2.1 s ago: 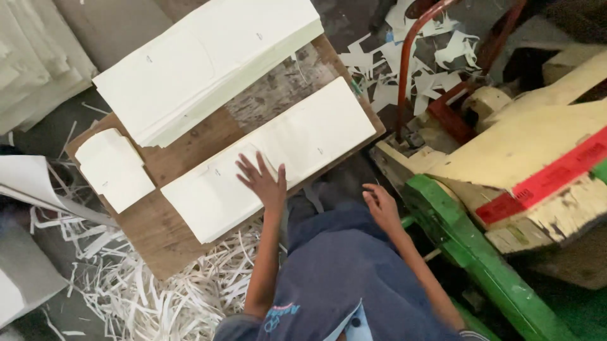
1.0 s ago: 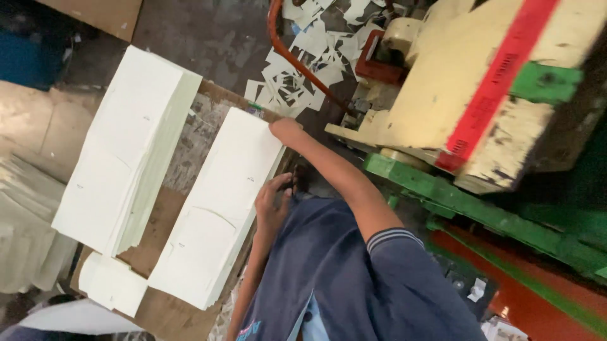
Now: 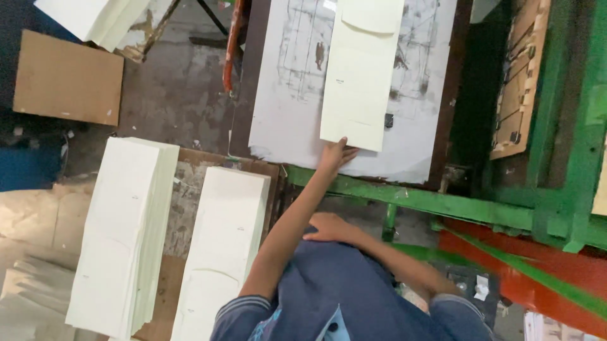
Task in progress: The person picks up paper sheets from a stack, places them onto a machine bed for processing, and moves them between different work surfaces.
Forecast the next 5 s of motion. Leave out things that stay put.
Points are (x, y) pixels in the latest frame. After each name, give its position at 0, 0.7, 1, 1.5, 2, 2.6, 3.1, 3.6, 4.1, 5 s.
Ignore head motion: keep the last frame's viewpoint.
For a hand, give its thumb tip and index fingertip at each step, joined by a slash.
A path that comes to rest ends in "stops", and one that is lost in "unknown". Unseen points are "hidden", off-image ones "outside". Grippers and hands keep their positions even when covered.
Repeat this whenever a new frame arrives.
long cream paper sheet: (365, 47) (241, 229) (215, 268) (215, 266) (213, 262) (220, 245) stops
left hand: (346, 137)/(347, 137) (162, 319)/(160, 313) outside outside outside (217, 257)/(195, 262) (221, 247)/(205, 250) (217, 241)/(200, 245) (214, 244)/(197, 248) (364, 238)/(360, 189)
right hand: (303, 235)/(300, 219) (328, 162)/(325, 158) (267, 179)/(268, 172) (261, 176)/(258, 169) (259, 178)/(259, 165) (347, 231)/(353, 215) (366, 211)/(372, 206) (362, 215)/(368, 215) (357, 219)/(362, 220) (357, 227)/(362, 220)

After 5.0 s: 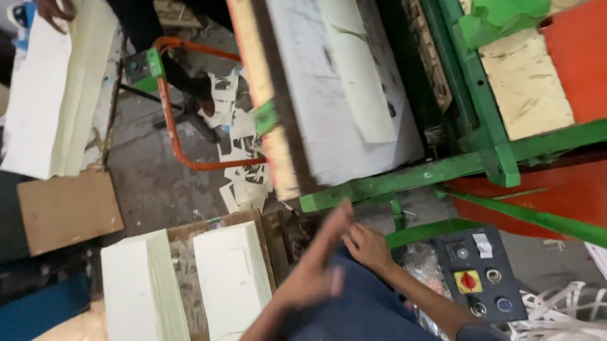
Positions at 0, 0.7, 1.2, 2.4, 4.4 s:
long cream paper sheet: (353, 52) (264, 129) (226, 327) (221, 332) (221, 332)
left hand: (328, 251)/(315, 205) (236, 225)/(234, 226) outside (229, 332)/(219, 339) unknown
right hand: (344, 240)/(347, 232) (351, 232)/(351, 225) (279, 223)/(280, 220) (323, 244)/(326, 232) (344, 243)/(346, 237)

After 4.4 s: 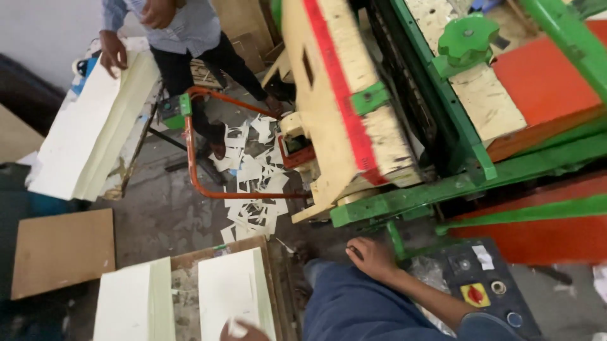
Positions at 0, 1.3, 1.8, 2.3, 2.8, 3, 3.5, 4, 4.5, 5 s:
long cream paper sheet: hidden (246, 302) (241, 333) (240, 336) (228, 338) stops
long cream paper sheet: hidden hidden hidden (272, 116) (272, 116) (272, 116) hidden hidden hidden (319, 111)
right hand: (347, 250)/(349, 245) (291, 208)/(286, 211) (262, 233)/(262, 229) (265, 244)/(265, 234) (281, 254)/(282, 245) (278, 246)/(279, 231) (270, 248)/(271, 222) (279, 247)/(275, 219) (318, 275)/(314, 257) (327, 271)/(325, 250)

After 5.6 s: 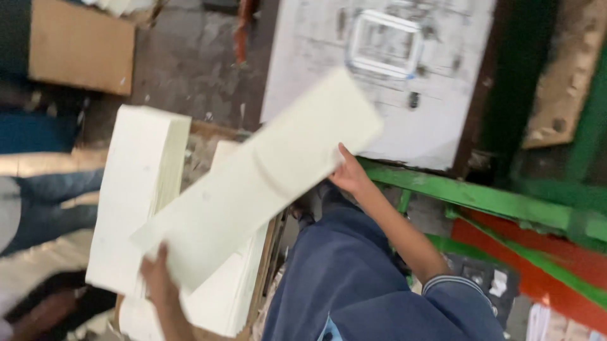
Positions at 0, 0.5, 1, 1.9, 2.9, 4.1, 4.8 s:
long cream paper sheet: (261, 180) (208, 248) (176, 249) (211, 241) (216, 293) (216, 293) hidden
long cream paper sheet: hidden (439, 50) (439, 50) (439, 50) (439, 50) (334, 127) (232, 232)
left hand: (168, 242)/(157, 244) (185, 330)/(182, 330) (159, 336)/(160, 337) (192, 316)/(194, 317) (368, 297)/(389, 240) (234, 211)/(245, 200) (186, 330)/(188, 322)
right hand: (339, 148)/(325, 150) (266, 164)/(267, 156) (265, 157)/(266, 149) (277, 171)/(274, 160) (328, 222)/(336, 198) (369, 156)/(355, 161) (272, 168)/(273, 170)

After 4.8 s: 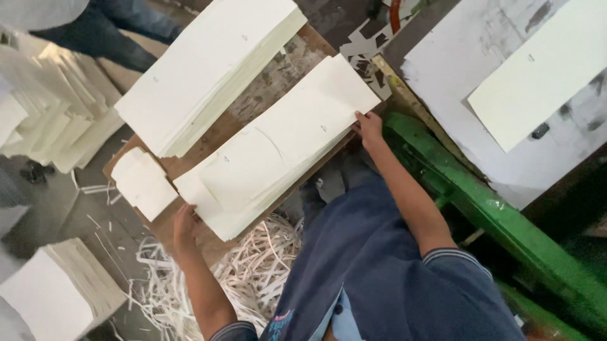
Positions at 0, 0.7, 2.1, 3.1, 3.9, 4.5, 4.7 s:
long cream paper sheet: (275, 150) (270, 149) (440, 137) (440, 137) hidden hidden hidden
long cream paper sheet: (550, 66) (550, 66) hidden (408, 105) (268, 153) (260, 149) (263, 149)
left hand: (191, 205)/(195, 200) (193, 202)/(188, 206) (485, 235)/(522, 217) (283, 129)/(285, 124) (195, 208)/(189, 207) (179, 205)/(169, 202) (181, 201)/(170, 198)
right hand: (358, 113)/(356, 116) (359, 103)/(376, 89) (381, 188)/(387, 172) (449, 160)/(431, 159) (365, 99)/(365, 99) stops

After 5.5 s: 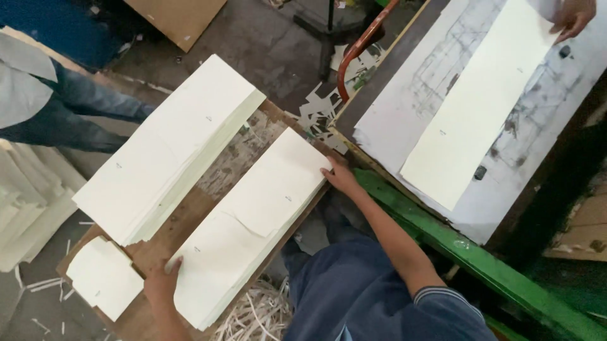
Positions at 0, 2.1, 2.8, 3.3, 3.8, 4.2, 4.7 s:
right hand: (320, 170)/(328, 156) (331, 164)/(327, 153) (328, 164)/(325, 155) (332, 162)/(332, 160) (327, 162)/(326, 160) (316, 171)/(325, 156) (316, 150)/(328, 154)

